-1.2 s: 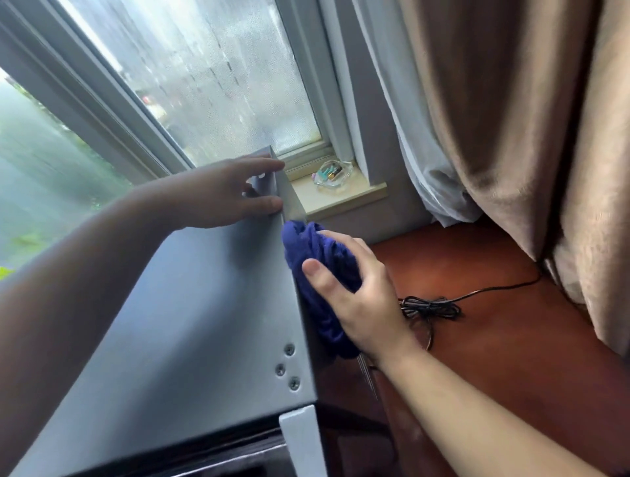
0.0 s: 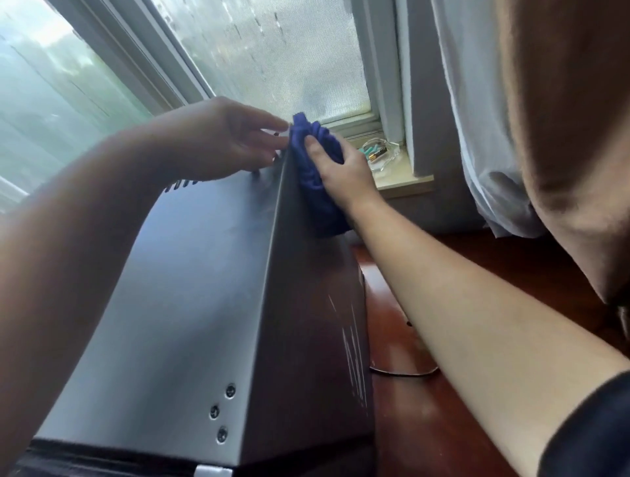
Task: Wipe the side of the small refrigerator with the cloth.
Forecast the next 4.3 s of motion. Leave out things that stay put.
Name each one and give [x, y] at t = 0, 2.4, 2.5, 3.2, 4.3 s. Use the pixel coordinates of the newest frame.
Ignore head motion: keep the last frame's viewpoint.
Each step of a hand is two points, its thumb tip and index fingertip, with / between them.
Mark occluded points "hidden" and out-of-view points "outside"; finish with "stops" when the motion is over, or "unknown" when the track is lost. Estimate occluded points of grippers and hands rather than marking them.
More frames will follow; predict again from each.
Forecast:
blue cloth: [317, 177] [369, 380] [376, 378] [369, 391] [377, 357]
right hand: [303, 143]/[309, 151] [372, 358]/[367, 348] [379, 357]/[379, 344] [382, 379]/[370, 378] [423, 345]/[416, 343]

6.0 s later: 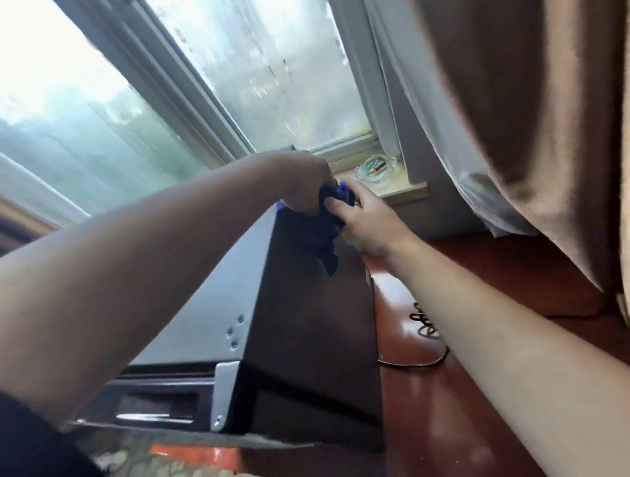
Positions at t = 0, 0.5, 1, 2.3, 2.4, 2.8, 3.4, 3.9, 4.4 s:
blue cloth: [320, 218] [229, 286] [90, 351] [49, 387] [73, 389] [172, 409] [175, 420] [39, 362] [135, 312]
left hand: [316, 208]/[320, 206] [205, 284]/[237, 268] [72, 370]/[88, 344] [70, 406]/[70, 383] [89, 410]/[94, 380] [169, 425]/[187, 395] [172, 433]/[186, 408] [61, 378]/[64, 335] [140, 326]/[146, 294]
right hand: [322, 204]/[327, 185] [190, 275]/[236, 231] [69, 357]/[107, 310] [46, 403]/[46, 366] [67, 407]/[68, 371] [156, 426]/[169, 399] [162, 434]/[180, 409] [9, 384]/[39, 345] [119, 331]/[139, 303]

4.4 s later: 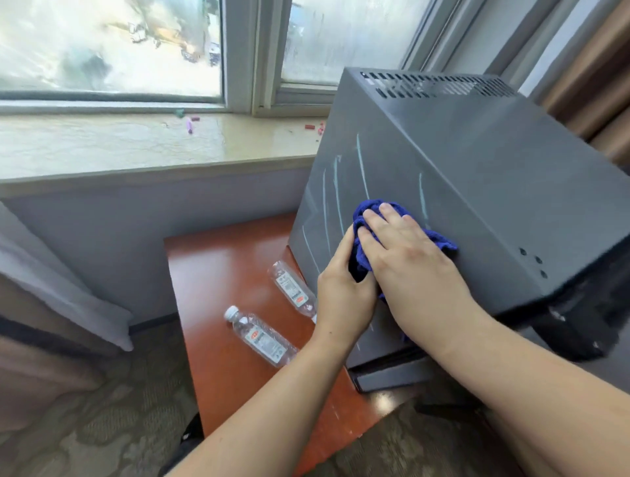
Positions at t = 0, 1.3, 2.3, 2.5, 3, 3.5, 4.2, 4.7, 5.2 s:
blue cloth: [384, 239] [494, 301] [307, 188] [323, 236] [389, 364] [339, 216] [318, 204] [398, 358] [344, 343]
left hand: [376, 262]/[359, 216] [484, 337]/[484, 272] [307, 206]/[300, 182] [322, 254]/[319, 229] [387, 385]/[383, 347] [341, 233]/[335, 201] [323, 225]/[319, 197] [395, 386]/[400, 362] [342, 360]/[349, 333]
right hand: [393, 267]/[374, 227] [553, 349]/[490, 284] [305, 191]/[301, 186] [321, 234]/[315, 232] [404, 389]/[385, 358] [348, 213]/[343, 204] [328, 202]/[318, 193] [429, 402]/[402, 357] [355, 366]/[342, 338]

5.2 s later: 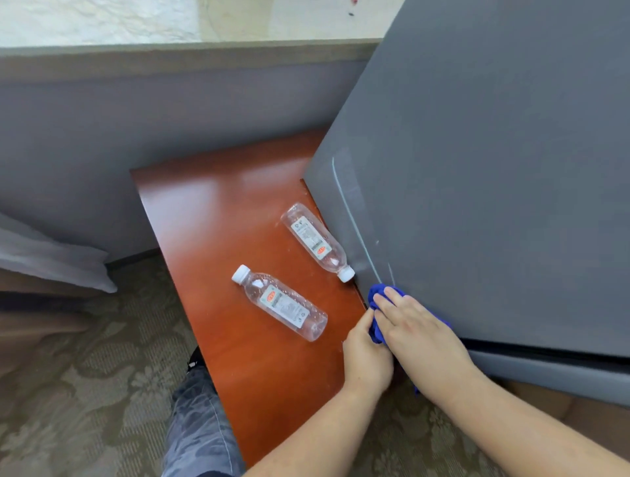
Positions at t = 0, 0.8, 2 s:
blue cloth: [389, 315] [324, 131] [334, 177]
left hand: [387, 336]/[398, 305] [329, 167]/[326, 133] [332, 183]/[335, 172]
right hand: [404, 344]/[385, 307] [333, 147]/[322, 133] [337, 184]/[326, 164]

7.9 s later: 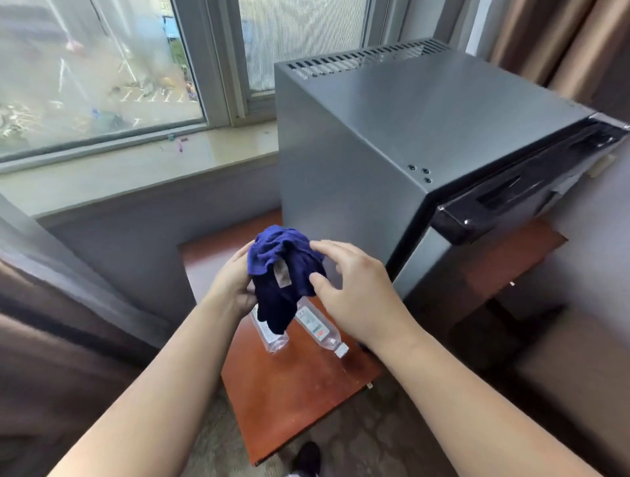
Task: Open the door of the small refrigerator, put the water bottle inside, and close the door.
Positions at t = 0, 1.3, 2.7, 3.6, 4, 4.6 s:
blue cloth: [282, 270] [306, 281] stops
clear plastic water bottle: [318, 327] [323, 321] [482, 314] [427, 238] [422, 215] [424, 204]
black mini refrigerator door: [497, 236] [462, 243] [624, 313] [542, 303] stops
left hand: [278, 244]/[276, 242] [322, 340]/[343, 325] [457, 301]/[438, 285] [429, 242]/[410, 229] [429, 218]/[408, 209] [430, 212]/[400, 209]
right hand: [316, 277]/[309, 243] [445, 235]/[460, 198] outside [450, 277]/[456, 263] [448, 281]/[451, 268] [453, 298]/[461, 281]

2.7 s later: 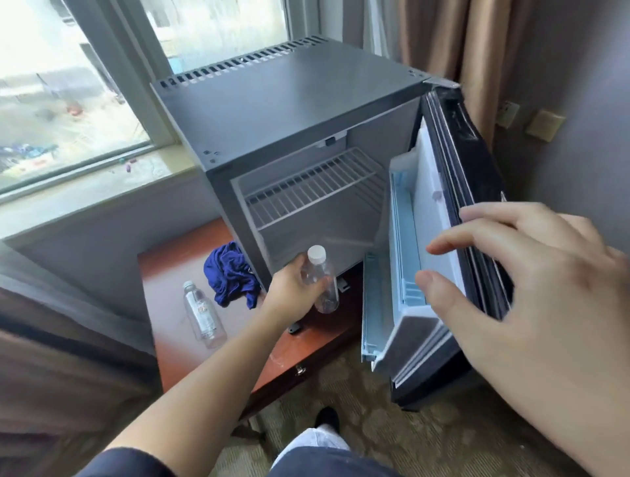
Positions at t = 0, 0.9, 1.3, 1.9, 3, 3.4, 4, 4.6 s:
clear plastic water bottle: [321, 281] [323, 221] [332, 201] [335, 191] stops
clear plastic water bottle: [204, 315] [204, 315] [204, 315] [204, 315] [199, 310] [214, 332] [316, 321] [318, 233]
black mini refrigerator door: [438, 266] [461, 275] stops
left hand: [328, 275]/[316, 263] [335, 226]/[321, 216] [345, 203]/[330, 198] [344, 198]/[322, 199] [206, 316]/[186, 327] [226, 348]/[218, 354] [328, 347]/[314, 331] [330, 250]/[308, 238]
right hand: [413, 277]/[423, 256] [333, 255]/[348, 242] [342, 260]/[352, 248] [350, 276]/[355, 259] [243, 314]/[240, 320] [272, 325]/[268, 328] [341, 295]/[342, 289] [353, 258]/[357, 248]

